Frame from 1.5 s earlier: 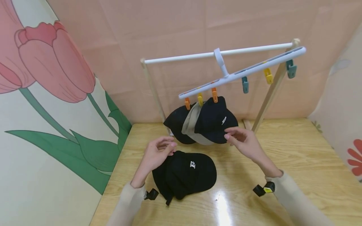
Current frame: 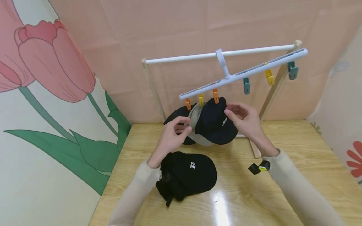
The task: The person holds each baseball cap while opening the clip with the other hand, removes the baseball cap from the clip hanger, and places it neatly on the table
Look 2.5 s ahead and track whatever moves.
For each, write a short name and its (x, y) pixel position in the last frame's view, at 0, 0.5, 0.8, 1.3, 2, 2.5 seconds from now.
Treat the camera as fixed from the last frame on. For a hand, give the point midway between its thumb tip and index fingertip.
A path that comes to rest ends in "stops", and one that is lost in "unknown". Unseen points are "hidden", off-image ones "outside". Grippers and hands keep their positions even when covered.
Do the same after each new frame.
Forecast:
left hand: (198, 124) (200, 118) (202, 116) (206, 112) (211, 111) (214, 108)
right hand: (233, 108) (231, 100) (229, 96) (224, 90) (221, 90) (221, 92)

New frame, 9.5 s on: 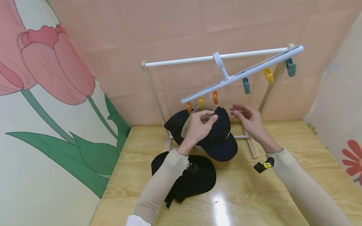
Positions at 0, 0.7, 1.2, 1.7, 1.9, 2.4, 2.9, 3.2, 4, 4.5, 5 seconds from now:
navy baseball cap with white logo: (219, 135) (220, 137) (221, 137) (221, 137) (221, 137) (221, 137) (222, 137) (223, 137) (227, 139) (230, 141) (232, 142)
left hand: (224, 115) (225, 116) (224, 117) (224, 117) (224, 117) (224, 117) (225, 118) (225, 118) (227, 119) (230, 120) (230, 121)
right hand: (240, 109) (247, 122) (248, 132) (246, 139) (245, 141) (246, 144) (245, 147) (247, 147) (252, 147) (256, 146) (258, 146)

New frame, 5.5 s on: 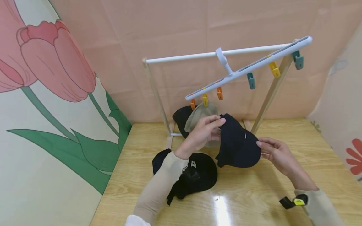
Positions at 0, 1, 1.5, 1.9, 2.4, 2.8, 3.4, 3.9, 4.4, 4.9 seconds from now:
navy baseball cap with white logo: (238, 143) (236, 147) (232, 148) (230, 148) (228, 149) (226, 149) (221, 150) (216, 152) (213, 154) (210, 156)
left hand: (231, 123) (223, 129) (220, 130) (217, 130) (215, 131) (213, 132) (209, 133) (203, 134) (201, 137) (198, 139)
right hand: (264, 143) (261, 142) (259, 142) (256, 142) (255, 142) (251, 143) (245, 145) (240, 146) (239, 148) (236, 148)

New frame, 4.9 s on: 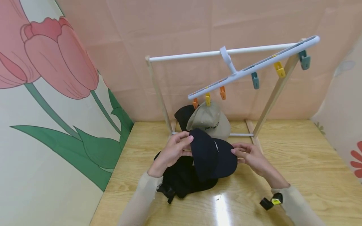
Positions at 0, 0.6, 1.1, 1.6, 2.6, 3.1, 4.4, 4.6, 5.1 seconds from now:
navy baseball cap with white logo: (212, 156) (210, 158) (207, 159) (205, 161) (200, 164) (200, 165) (202, 167) stops
left hand: (200, 139) (195, 144) (194, 146) (191, 149) (189, 152) (188, 154) (190, 159) stops
right hand: (238, 149) (236, 150) (234, 151) (231, 152) (226, 156) (224, 155) (227, 159) (228, 161) (228, 166)

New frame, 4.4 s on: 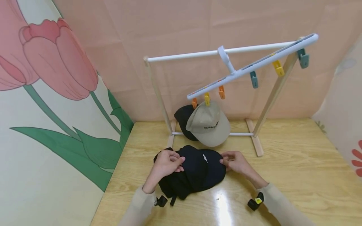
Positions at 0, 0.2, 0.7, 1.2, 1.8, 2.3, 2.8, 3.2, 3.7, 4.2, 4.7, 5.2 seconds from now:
left hand: (190, 159) (190, 159) (189, 158) (189, 158) (187, 154) (188, 148) (188, 141) (190, 138) (191, 131) (191, 127) (192, 125) (194, 121)
right hand: (227, 159) (227, 161) (228, 165) (229, 166) (229, 165) (231, 158) (230, 149) (228, 144) (227, 136) (227, 127) (225, 117) (221, 110)

